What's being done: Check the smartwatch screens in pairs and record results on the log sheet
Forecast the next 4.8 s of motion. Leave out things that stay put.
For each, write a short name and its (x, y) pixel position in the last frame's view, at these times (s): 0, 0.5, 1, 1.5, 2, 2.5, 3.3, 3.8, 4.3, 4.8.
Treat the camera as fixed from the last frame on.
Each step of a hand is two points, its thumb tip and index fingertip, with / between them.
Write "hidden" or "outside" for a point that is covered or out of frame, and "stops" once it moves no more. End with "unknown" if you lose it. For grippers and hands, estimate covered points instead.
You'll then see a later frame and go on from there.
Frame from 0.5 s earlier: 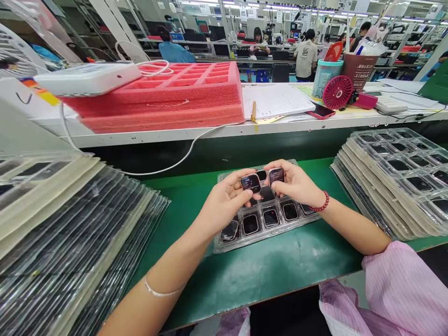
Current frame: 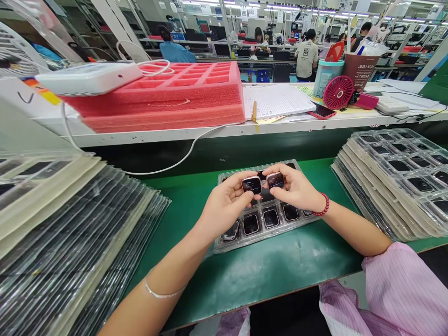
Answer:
pink-cased smartwatch with black screen: (251, 186) (251, 187) (250, 188) (251, 186) (251, 187) (251, 187) (251, 184) hidden (235, 175) (232, 179)
pink-cased smartwatch with black screen: (276, 181) (276, 182) (275, 181) (276, 182) (277, 181) (277, 181) (278, 181) (268, 181) (290, 293) (266, 175)
right hand: (272, 190)/(263, 177) (273, 190)/(264, 177) (273, 190)/(263, 177) (275, 192)/(264, 178) (275, 186)/(264, 177) (273, 189)/(265, 180) (273, 190)/(266, 179) (276, 171)/(259, 168) unknown

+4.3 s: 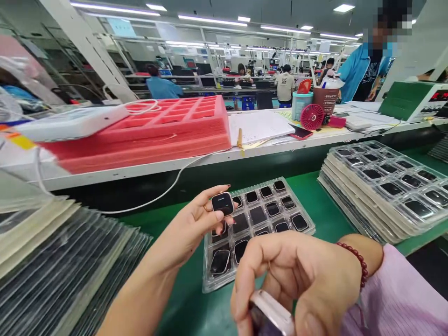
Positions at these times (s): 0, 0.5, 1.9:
pink-cased smartwatch with black screen: (223, 203) (220, 207) (207, 232)
pink-cased smartwatch with black screen: (272, 315) (253, 199) (267, 191)
left hand: (230, 210)/(228, 187) (234, 209)/(229, 197) (211, 259)/(221, 206)

